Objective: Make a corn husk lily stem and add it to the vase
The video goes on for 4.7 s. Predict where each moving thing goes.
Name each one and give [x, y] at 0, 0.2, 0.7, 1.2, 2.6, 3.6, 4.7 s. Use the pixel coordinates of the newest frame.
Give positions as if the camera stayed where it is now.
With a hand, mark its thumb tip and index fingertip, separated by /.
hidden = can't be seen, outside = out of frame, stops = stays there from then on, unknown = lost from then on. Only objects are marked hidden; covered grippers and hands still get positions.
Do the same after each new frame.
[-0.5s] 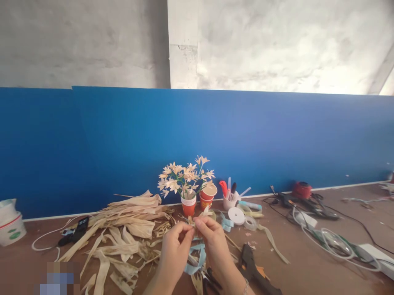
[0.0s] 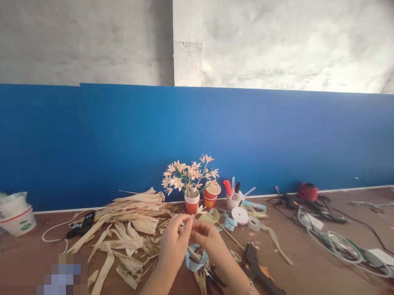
black hot glue gun: [257, 269] [257, 269] [257, 269] [257, 269] [251, 263] [217, 231] [212, 237]
left hand: [190, 221]/[194, 221] [191, 223]/[195, 224] [193, 225]/[196, 216] [191, 224]/[196, 228] stops
right hand: [188, 232]/[189, 229] [204, 214]/[203, 207] [204, 214]/[202, 218] [205, 216]/[198, 216] [256, 264]/[249, 254] [210, 235]/[214, 239] [210, 238]/[213, 245]

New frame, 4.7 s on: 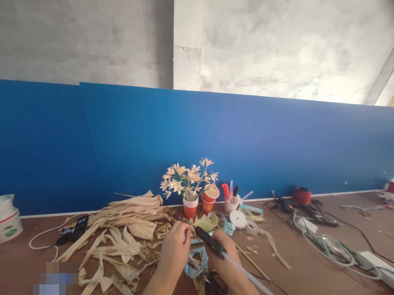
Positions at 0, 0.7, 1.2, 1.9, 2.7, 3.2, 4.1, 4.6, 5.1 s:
corn husk lily on wire stem: [193, 225] [193, 226] [192, 225] [189, 220] [188, 218] [185, 214] [189, 216] [190, 217] [188, 212]
black hot glue gun: [211, 242] [213, 241] [224, 232] [252, 258] [258, 262] stops
light blue ribbon strip: [196, 261] [196, 261] [196, 261] [196, 261] [200, 240] [190, 238] [189, 243] [189, 244] [186, 238]
left hand: [185, 230]/[191, 233] [186, 229]/[191, 232] [186, 229]/[191, 232] [182, 224]/[187, 226] [181, 223]/[185, 225] [177, 220]/[181, 221] [182, 222]/[186, 225] [183, 223]/[187, 225] [179, 220]/[183, 222]
right hand: [209, 243]/[212, 250] [211, 244]/[214, 249] [213, 236]/[215, 240] [268, 271]/[258, 255] [204, 222]/[203, 229] [187, 219]/[192, 219] [189, 216]/[197, 220] [189, 216]/[195, 221] [194, 213]/[197, 221]

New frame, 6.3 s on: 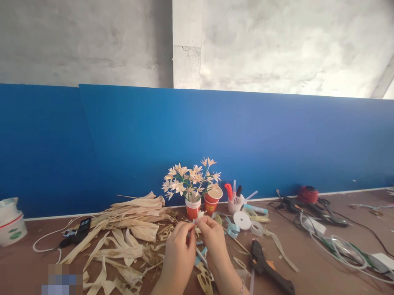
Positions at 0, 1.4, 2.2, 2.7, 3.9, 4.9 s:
corn husk lily on wire stem: [196, 220] [191, 219] [191, 224] [194, 227] stops
light blue ribbon strip: [199, 253] [190, 244] [191, 248] [191, 254] [193, 251] [191, 247]
left hand: [191, 231]/[197, 227] [182, 225]/[188, 228] [184, 229]/[189, 231] [188, 231]/[194, 234] [186, 228]/[190, 233] [187, 226]/[191, 232]
right hand: [197, 221]/[198, 227] [190, 221]/[194, 212] [200, 227]/[192, 225] [199, 231]/[195, 226] [189, 242]/[189, 237] [198, 237]/[194, 216]

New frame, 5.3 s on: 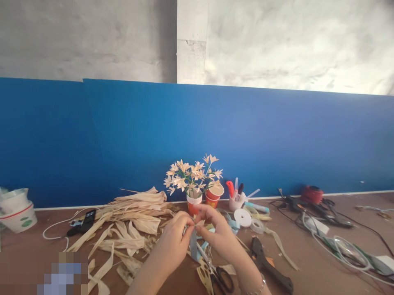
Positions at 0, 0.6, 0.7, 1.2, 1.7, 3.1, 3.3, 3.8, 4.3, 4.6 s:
right hand: [199, 226]/[194, 208] [199, 226]/[194, 211] [200, 226]/[194, 211] [198, 226]/[194, 212] [188, 235]/[189, 233] [203, 228]/[196, 214] [203, 228]/[197, 213] stops

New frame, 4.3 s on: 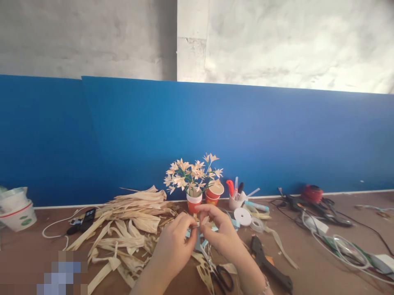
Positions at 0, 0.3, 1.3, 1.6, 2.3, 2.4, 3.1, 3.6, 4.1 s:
corn husk lily on wire stem: [196, 220] [197, 220] [199, 222] [195, 223] [195, 222] [195, 222] [186, 218] [187, 224] [187, 224]
light blue ribbon strip: [198, 242] [198, 241] [195, 243] [197, 251] [195, 246] [198, 249] [195, 245] stops
left hand: [191, 229]/[198, 230] [193, 226]/[200, 232] [192, 225]/[195, 228] [192, 229]/[198, 232] [198, 223]/[195, 221] [200, 224]/[198, 221] [197, 226]/[196, 232] [198, 233]/[196, 236] [197, 232]/[197, 237]
right hand: [202, 226]/[196, 210] [202, 225]/[197, 210] [201, 228]/[197, 210] [204, 228]/[198, 228] [204, 225]/[202, 229] [202, 225]/[201, 230] [199, 233]/[199, 231] [201, 239]/[200, 244] [201, 238]/[199, 239]

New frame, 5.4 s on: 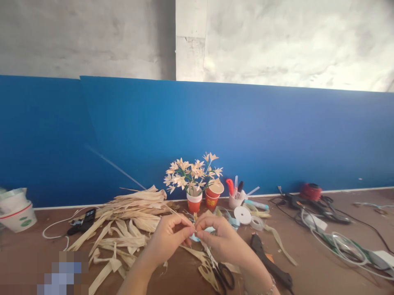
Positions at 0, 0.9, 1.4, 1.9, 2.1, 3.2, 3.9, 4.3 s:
left hand: [197, 228]/[195, 232] [195, 228]/[194, 232] [193, 228]/[194, 229] [194, 229]/[195, 230] [195, 230]/[194, 234] [191, 222]/[188, 224] [192, 227]/[190, 232] [191, 225]/[190, 225]
right hand: [196, 232]/[197, 239] [198, 235]/[197, 239] [199, 230]/[198, 236] [196, 233]/[197, 240] [197, 235]/[197, 243] [199, 223]/[195, 226] [198, 231]/[196, 234] [199, 226]/[197, 229]

